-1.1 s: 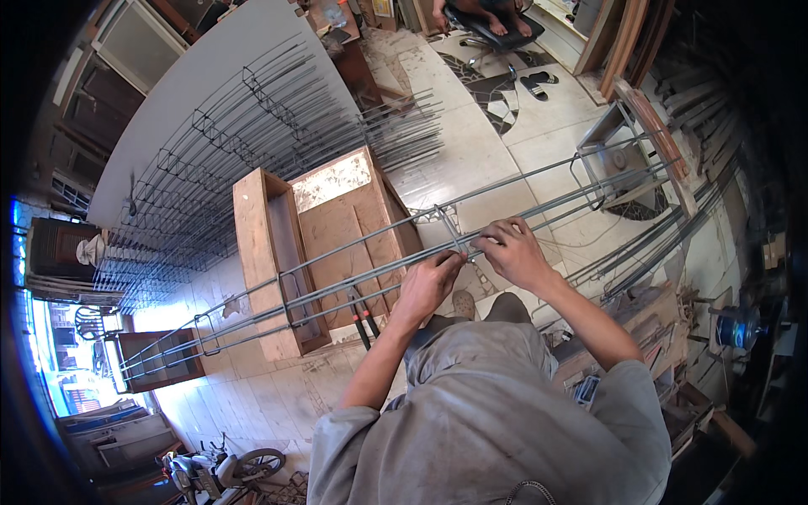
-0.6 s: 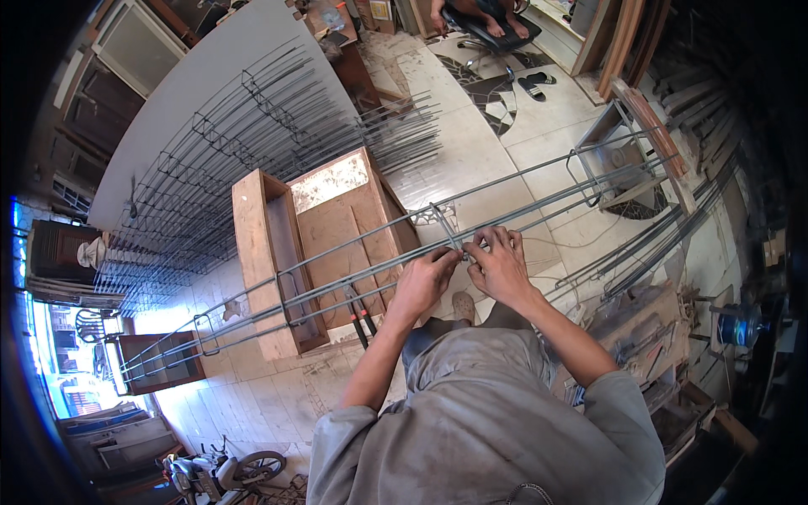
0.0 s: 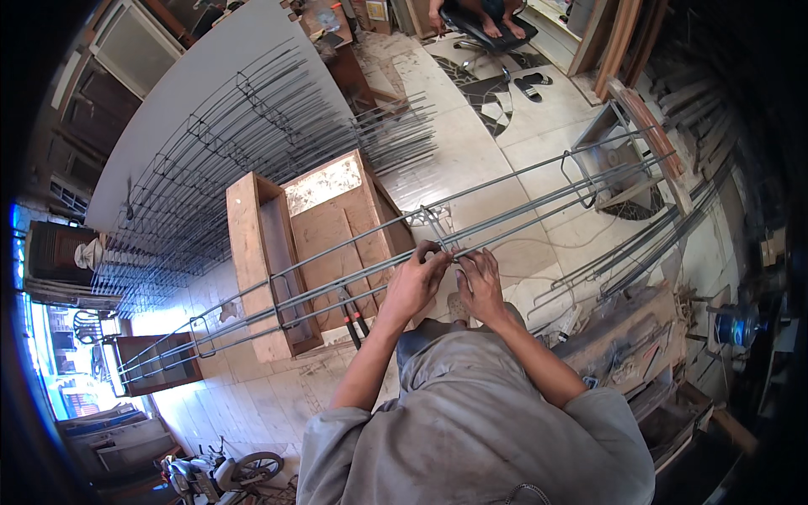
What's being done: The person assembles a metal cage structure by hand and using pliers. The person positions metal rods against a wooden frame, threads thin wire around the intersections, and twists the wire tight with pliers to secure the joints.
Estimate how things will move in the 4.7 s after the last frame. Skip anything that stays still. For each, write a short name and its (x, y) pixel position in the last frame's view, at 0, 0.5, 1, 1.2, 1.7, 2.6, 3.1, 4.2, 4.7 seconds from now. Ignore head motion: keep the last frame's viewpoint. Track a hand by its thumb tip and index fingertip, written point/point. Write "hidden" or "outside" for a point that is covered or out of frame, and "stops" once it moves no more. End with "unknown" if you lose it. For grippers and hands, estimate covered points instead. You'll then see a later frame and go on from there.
thin tie wire: (453, 256) (454, 257) (457, 263) (459, 260) (444, 253) (429, 242) (457, 248) stops
left hand: (442, 268)/(449, 255) (445, 265)/(449, 255) (447, 265)/(450, 256) (448, 265)/(450, 257) (445, 259)/(447, 242) (453, 252)/(450, 244) (447, 241)/(445, 241) (454, 243)/(461, 235) (443, 247)/(443, 236)
right hand: (461, 276)/(460, 253) (467, 280)/(455, 258) (466, 280)/(470, 270) (474, 263)/(482, 260) (458, 261)/(449, 251) (396, 229)/(396, 213) (464, 260)/(464, 243) (467, 269)/(460, 257) (477, 263)/(464, 255)

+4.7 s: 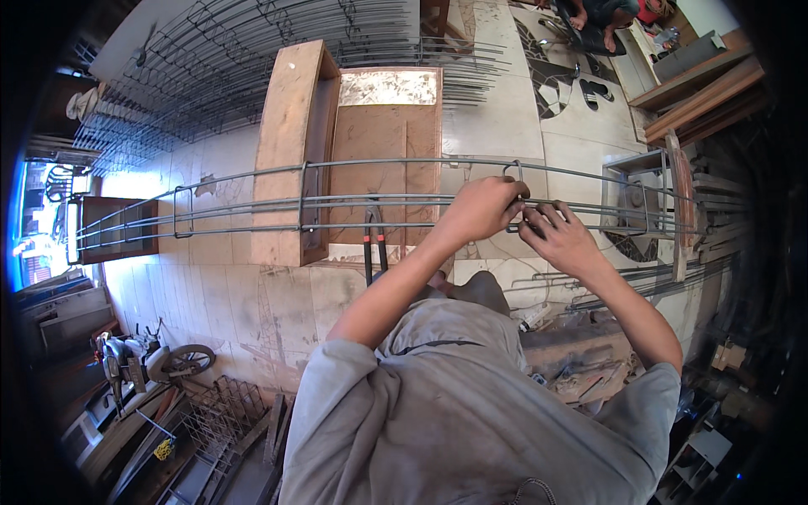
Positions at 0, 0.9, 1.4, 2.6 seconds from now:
pliers with black and orange handles: (374, 240) (374, 240) (381, 235) (546, 311)
thin tie wire: (521, 215) (537, 223) (520, 225) (520, 225)
left hand: (517, 208)/(517, 198) (354, 298)/(353, 298) (338, 312)/(338, 311) (429, 286)/(434, 268)
right hand: (535, 238)/(528, 225) (539, 220)/(546, 222) (362, 276)/(379, 257) (535, 361)/(552, 358)

